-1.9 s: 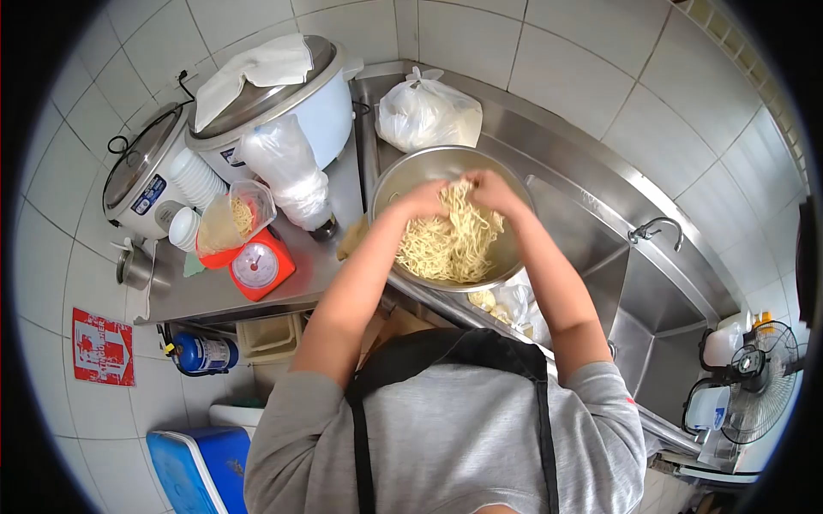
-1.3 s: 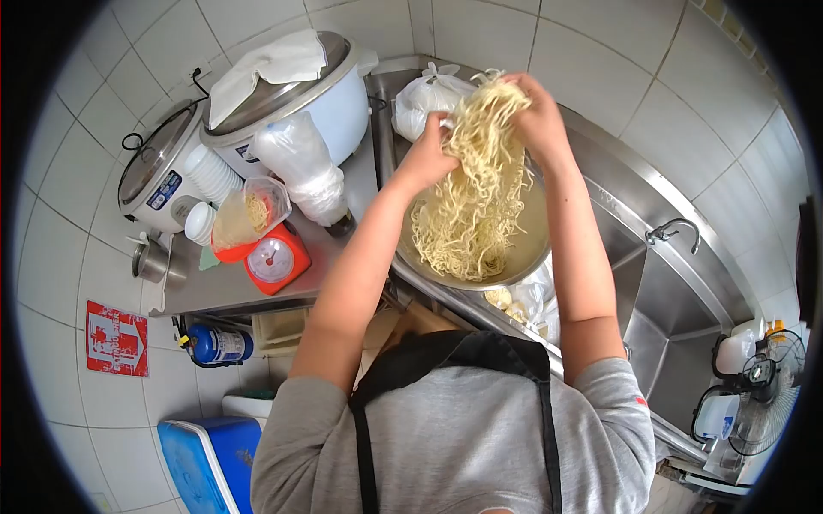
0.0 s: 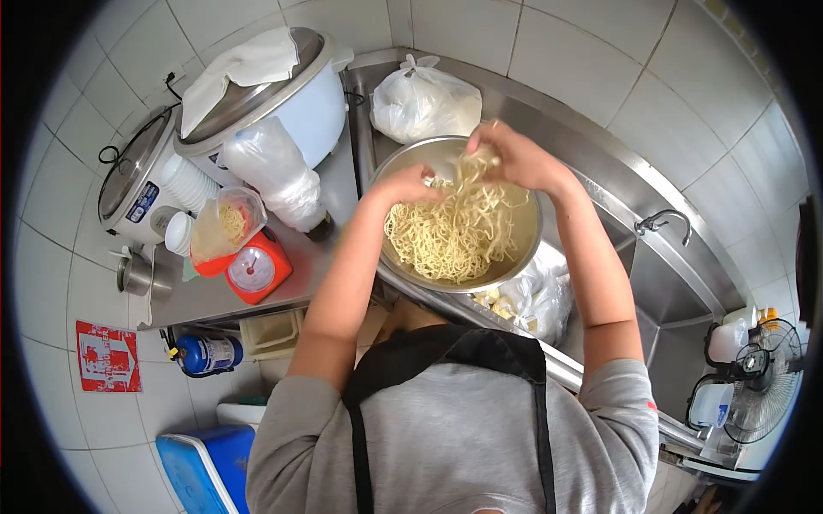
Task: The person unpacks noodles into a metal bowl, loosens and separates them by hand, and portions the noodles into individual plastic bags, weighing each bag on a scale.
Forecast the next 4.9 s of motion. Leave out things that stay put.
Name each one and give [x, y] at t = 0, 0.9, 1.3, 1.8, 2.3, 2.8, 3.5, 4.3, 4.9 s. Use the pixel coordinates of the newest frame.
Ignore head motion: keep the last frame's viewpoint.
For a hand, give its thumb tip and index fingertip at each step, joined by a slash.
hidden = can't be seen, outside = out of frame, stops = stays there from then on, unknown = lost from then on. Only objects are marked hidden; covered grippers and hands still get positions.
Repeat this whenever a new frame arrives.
loose yellow noodles: [453, 229] [449, 200] [452, 203] [451, 201] [467, 165] [445, 200] [455, 211] [448, 228] [450, 218]
left hand: [440, 191]/[431, 174] [436, 163]/[442, 135] [471, 172]/[472, 143] [469, 115]/[477, 102] [461, 107]/[464, 88] [463, 109]/[462, 105] [449, 94]/[457, 106] [438, 196]/[436, 177] [437, 179]/[437, 177]
right hand: [484, 181]/[472, 151] [478, 137]/[471, 117] [480, 98]/[481, 77] [475, 141]/[482, 92] [504, 52]/[507, 27] [465, 128]/[458, 102] [468, 125]/[471, 116] [488, 145]/[476, 133] [465, 186]/[458, 169]

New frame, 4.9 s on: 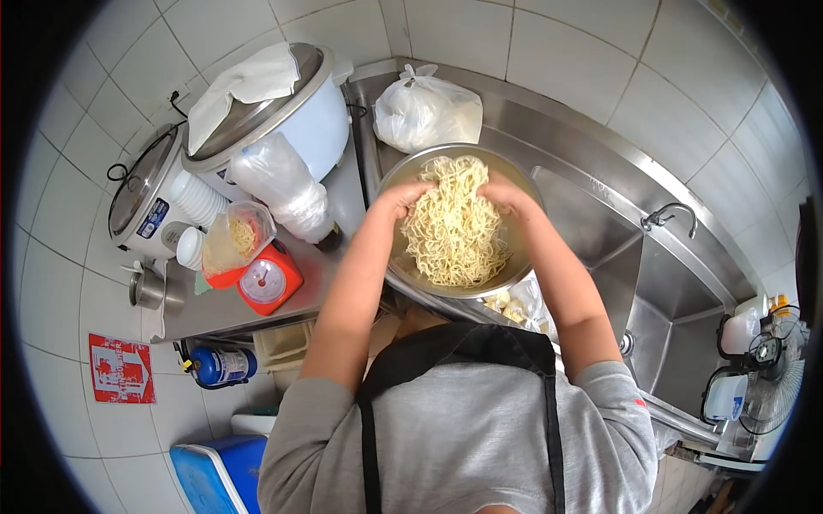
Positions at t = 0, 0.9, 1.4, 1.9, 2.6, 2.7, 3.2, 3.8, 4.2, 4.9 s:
loose yellow noodles: [455, 224] [460, 231] [459, 233] [463, 222] [468, 238] [467, 238] [465, 233] [461, 230] [458, 233] [462, 238]
left hand: [440, 186]/[441, 184] [423, 199]/[418, 172] [462, 234]/[454, 211] [461, 185]/[465, 155] [467, 255]/[464, 235] [462, 258]/[459, 241] [450, 180]/[457, 174] [457, 167]/[459, 167] [436, 154]/[429, 153] [487, 206]/[485, 203]
right hand: [468, 192]/[461, 175] [501, 202]/[493, 160] [464, 216]/[459, 219] [480, 126]/[479, 142] [479, 215]/[480, 194] [490, 213]/[490, 191] [484, 182]/[484, 167] [485, 161]/[484, 154] [483, 164]/[492, 158] [492, 136]/[496, 127]

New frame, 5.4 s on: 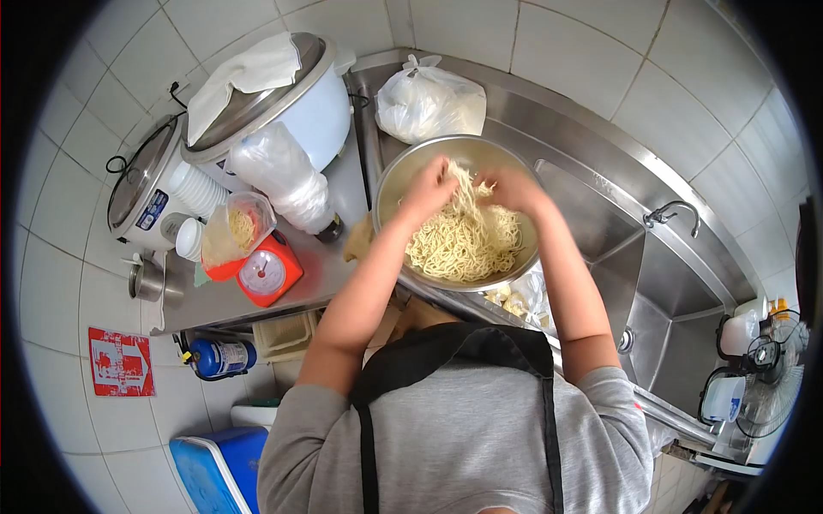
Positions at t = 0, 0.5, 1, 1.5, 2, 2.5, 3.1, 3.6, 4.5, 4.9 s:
loose yellow noodles: [463, 233] [466, 221] [455, 229] [445, 233] [452, 232] [454, 229] [453, 239] stops
small clear plastic bag with noodles: [237, 229] [237, 229] [237, 229] [237, 229] [244, 219] [208, 214] [464, 223] [450, 218] [230, 224] [205, 219]
left hand: [458, 186]/[458, 170] [477, 171]/[469, 160] [431, 200]/[423, 184] [387, 241]/[380, 231] [233, 229]/[228, 215] [175, 215]/[165, 185] [449, 209]/[448, 175] [444, 207]/[442, 169] [165, 224]/[167, 183] [179, 221]/[178, 191]
right hand: [484, 201]/[480, 182] [498, 84]/[495, 74] [490, 115]/[473, 109] [458, 228]/[447, 191] [475, 202]/[473, 193] [490, 166]/[490, 165] outside [481, 139]/[460, 131] [341, 115]/[329, 117] [420, 141]/[412, 145]

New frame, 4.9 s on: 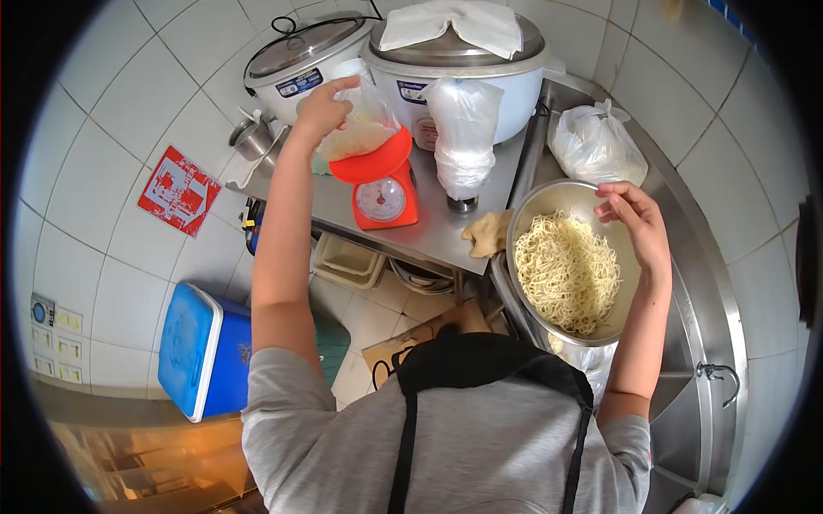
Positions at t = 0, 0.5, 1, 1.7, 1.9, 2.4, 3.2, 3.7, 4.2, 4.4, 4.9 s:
small clear plastic bag with noodles: [359, 121] [384, 138] [386, 141] [584, 231] [602, 255] [617, 270] [619, 266] [598, 285] [603, 269] [605, 274] [588, 268]
left hand: [344, 108]/[356, 82] [404, 142]/[410, 136] [368, 135]/[372, 114] [561, 205]/[603, 185] [583, 235]/[609, 224] [616, 239]/[633, 229] [595, 249]/[601, 218] [638, 267]/[638, 234] [635, 255]/[642, 242] [642, 262]/[650, 240] [607, 264]/[619, 251]
right hand: [612, 194]/[601, 191] [622, 243]/[613, 236] [628, 252]/[621, 246] [639, 244]/[638, 231] [651, 260]/[650, 256] [632, 250]/[655, 244] [634, 221]/[639, 229] [607, 227]/[613, 228] [624, 251]/[639, 221] [628, 251]/[624, 237] [608, 238]/[613, 240]

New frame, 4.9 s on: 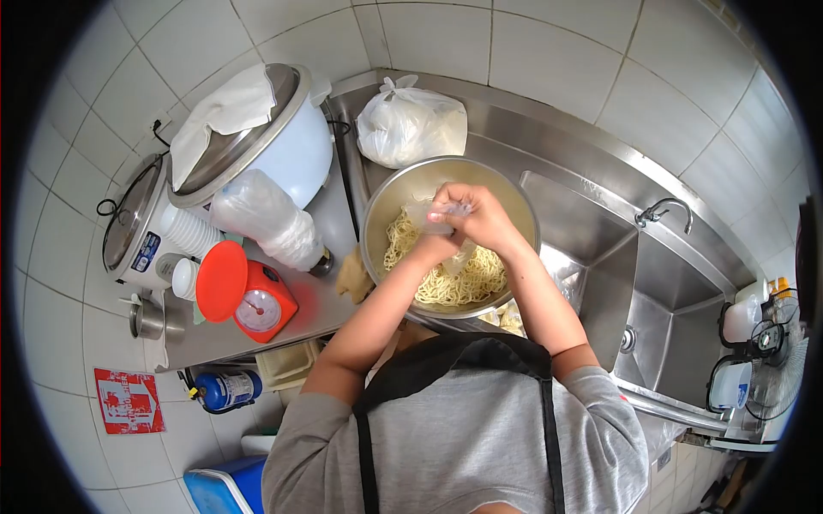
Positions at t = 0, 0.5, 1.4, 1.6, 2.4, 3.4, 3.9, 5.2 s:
small clear plastic bag with noodles: [451, 242] [450, 241] [449, 254] [451, 252] [474, 273] [514, 291] [601, 272] [620, 273]
left hand: [465, 225]/[467, 206] [464, 215]/[464, 205] [471, 215]/[470, 204] [472, 217]/[471, 209] [499, 243]/[494, 235] [531, 254]/[537, 244] [599, 248]/[603, 240] [619, 260]/[611, 253]
right hand: [432, 215]/[438, 213] [438, 207]/[442, 201] [437, 224]/[435, 225] [446, 223]/[445, 220] [538, 204]/[532, 198] [544, 265]/[538, 221] [596, 255]/[620, 252] [629, 239]/[632, 243]

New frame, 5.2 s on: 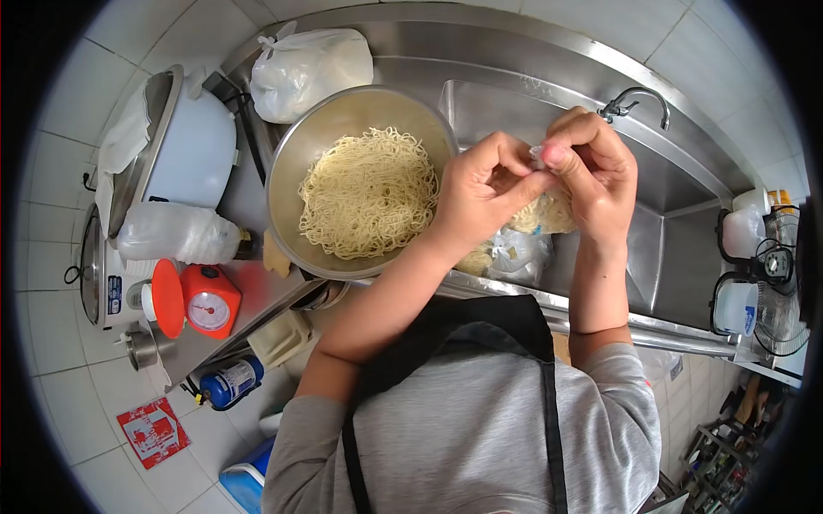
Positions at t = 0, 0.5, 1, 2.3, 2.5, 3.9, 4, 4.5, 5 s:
loose yellow noodles: [368, 193] [368, 193] [368, 193] [368, 193] [368, 193] [283, 247] [272, 256] [351, 205] [353, 208]
small clear plastic bag with noodles: [543, 203] [536, 238] [479, 250] hidden hidden hidden hidden hidden hidden
small clear plastic bag: hidden hidden hidden [285, 169] [241, 156] [332, 191] [337, 193] [291, 215] [246, 191]
left hand: [544, 181]/[526, 172] [542, 225]/[540, 216] [145, 211]/[120, 218] [247, 167]/[240, 155] [204, 190]/[201, 168] unknown
right hand: [544, 148]/[552, 154] [545, 200]/[552, 206] [476, 251]/[476, 246] [280, 132]/[287, 119] [285, 130]/[285, 115] unknown

